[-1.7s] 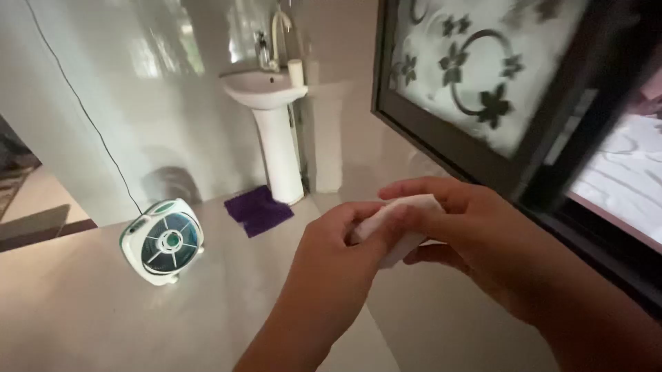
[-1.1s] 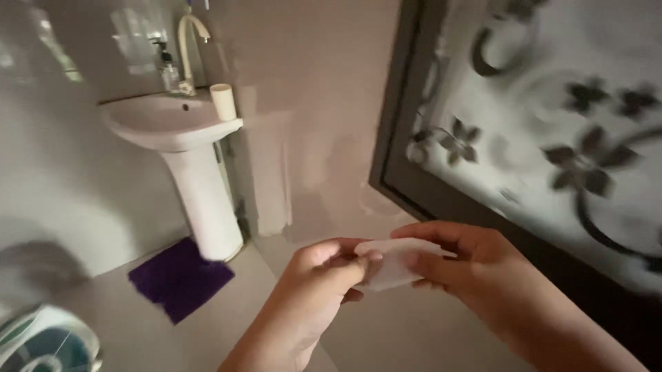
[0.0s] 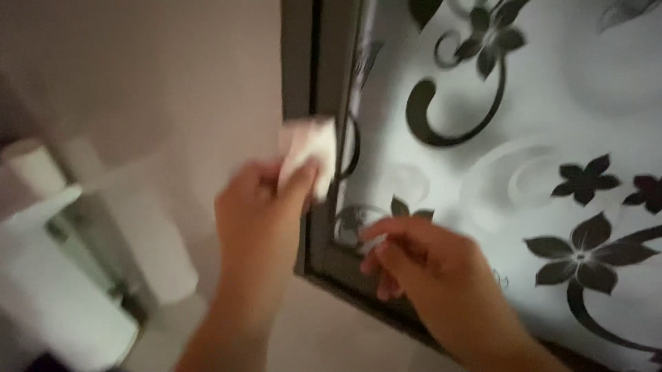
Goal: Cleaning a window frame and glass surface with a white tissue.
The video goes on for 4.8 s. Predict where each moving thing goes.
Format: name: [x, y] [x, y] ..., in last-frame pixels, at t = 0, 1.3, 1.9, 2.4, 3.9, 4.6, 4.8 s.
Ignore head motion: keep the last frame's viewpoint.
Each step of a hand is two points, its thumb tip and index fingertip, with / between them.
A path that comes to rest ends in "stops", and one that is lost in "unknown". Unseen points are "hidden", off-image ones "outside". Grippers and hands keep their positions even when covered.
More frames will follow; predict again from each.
white tissue: [310, 155] [271, 118] outside outside outside outside [252, 4]
left hand: [313, 165]/[306, 169] [260, 134]/[237, 106] [270, 133]/[240, 35] [250, 113]/[231, 30] [208, 54]/outside [234, 37]/outside [249, 121]/[232, 25]
right hand: [385, 250]/[374, 241] [288, 163]/[290, 126] [292, 142]/[255, 42] [276, 135]/[248, 38] [223, 80]/outside [233, 58]/outside [253, 133]/[260, 50]

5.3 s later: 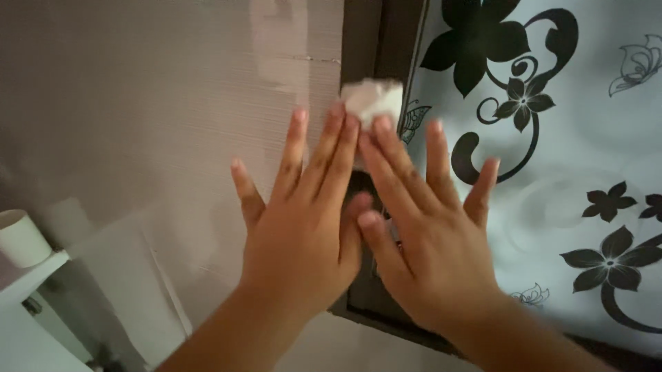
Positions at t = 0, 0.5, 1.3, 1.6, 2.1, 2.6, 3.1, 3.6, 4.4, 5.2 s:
white tissue: [369, 109] [366, 114] [373, 91] [362, 123] [359, 151] [355, 172] [356, 189] [356, 187] [356, 200] [358, 200]
left hand: [358, 209]/[351, 125] [342, 212]/[347, 127] [348, 174]/[354, 107] [344, 203]/[343, 138] [338, 225]/[335, 168] [339, 237]/[338, 185] [343, 256]/[337, 202] [347, 260]/[335, 200] [348, 269]/[335, 208] [346, 261]/[344, 213]
right hand: [375, 214]/[374, 141] [370, 218]/[367, 145] [367, 196]/[369, 125] [362, 228]/[360, 152] [355, 263]/[360, 184] [351, 278]/[356, 203] [350, 289]/[355, 216] [364, 286]/[355, 215] [372, 298]/[355, 231] [372, 299]/[358, 230]

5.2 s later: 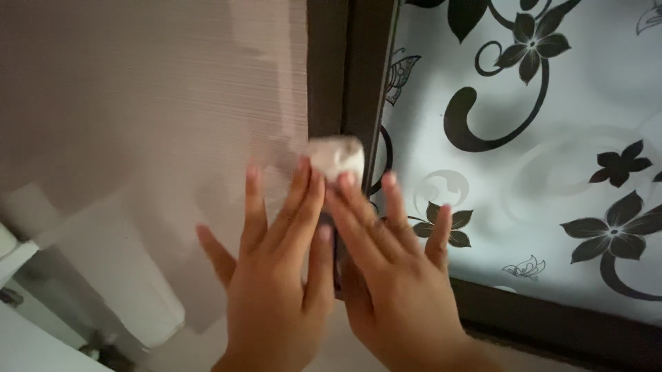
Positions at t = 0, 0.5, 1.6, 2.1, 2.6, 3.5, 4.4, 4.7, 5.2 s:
white tissue: [335, 160] [333, 176] [337, 196] [336, 200] [344, 221] [355, 275] [473, 309] [570, 338] outside
left hand: [325, 234]/[319, 178] [320, 253]/[312, 193] [322, 265]/[317, 210] [327, 278]/[317, 216] [341, 290]/[332, 241] [345, 332]/[340, 278] [462, 370]/[457, 314] outside/[551, 341] outside
right hand: [358, 269]/[338, 196] [363, 274]/[335, 211] [362, 288]/[337, 225] [358, 290]/[337, 225] [362, 297]/[348, 243] [363, 342]/[361, 295] outside/[493, 339] outside/[593, 356] outside

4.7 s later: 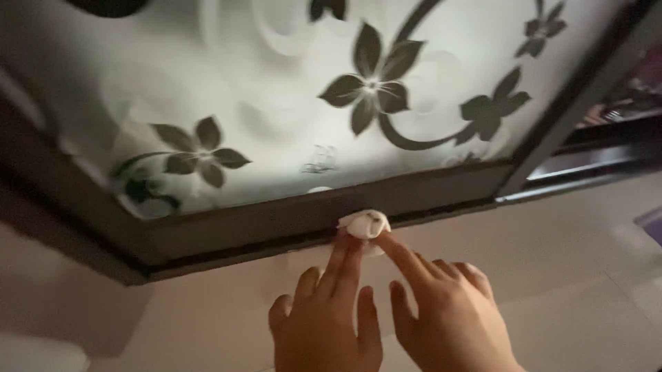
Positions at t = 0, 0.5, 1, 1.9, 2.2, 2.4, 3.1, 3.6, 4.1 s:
white tissue: [365, 226] [479, 208] [444, 217] [138, 298] [158, 290] [224, 276] [520, 213] [495, 222] [338, 250]
left hand: [364, 297]/[353, 236] [479, 278]/[459, 213] [443, 293]/[424, 232] [123, 361]/[102, 316] [155, 327]/[140, 302] [214, 307]/[210, 284] [502, 243]/[506, 249] [478, 258]/[482, 237] [332, 308]/[332, 263]
right hand: [397, 292]/[386, 233] [489, 268]/[500, 213] [447, 273]/[452, 221] [177, 364]/[161, 306] [199, 351]/[171, 305] [249, 336]/[231, 290] [524, 225]/[533, 214] [499, 230]/[501, 218] [339, 258]/[345, 250]

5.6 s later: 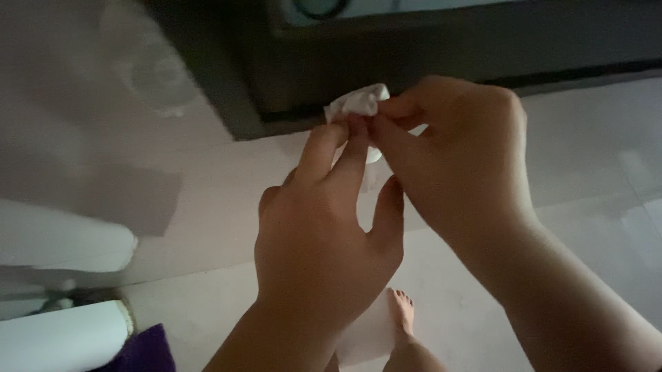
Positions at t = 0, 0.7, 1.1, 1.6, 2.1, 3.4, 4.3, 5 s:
white tissue: [358, 106] [630, 91] outside [642, 92] [464, 79] [451, 82] outside [532, 77]
left hand: [393, 194]/[359, 132] outside/[625, 105] outside [637, 176]/[620, 104] [463, 171]/[442, 101] [454, 177]/[432, 130] outside [501, 181]/[506, 95]
right hand: [381, 116]/[388, 114] [644, 108]/[646, 101] outside [652, 103]/[647, 105] [469, 95]/[471, 110] [457, 96]/[469, 105] outside [531, 82]/[529, 105]

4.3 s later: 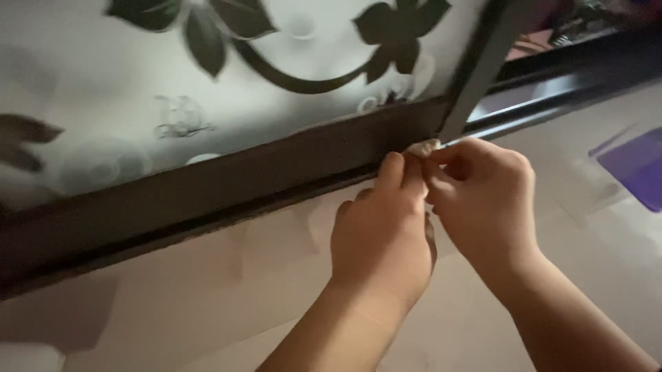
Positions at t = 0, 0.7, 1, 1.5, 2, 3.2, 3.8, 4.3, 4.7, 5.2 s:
white tissue: [424, 150] [245, 182] [76, 229] outside outside hidden outside [51, 191] outside outside
left hand: [418, 215]/[414, 169] [243, 288]/[231, 201] [88, 353]/[79, 253] outside [17, 362]/outside outside outside outside outside [14, 250]/outside
right hand: [426, 161]/[429, 165] [245, 187]/[264, 202] [76, 242]/[107, 239] outside outside unknown

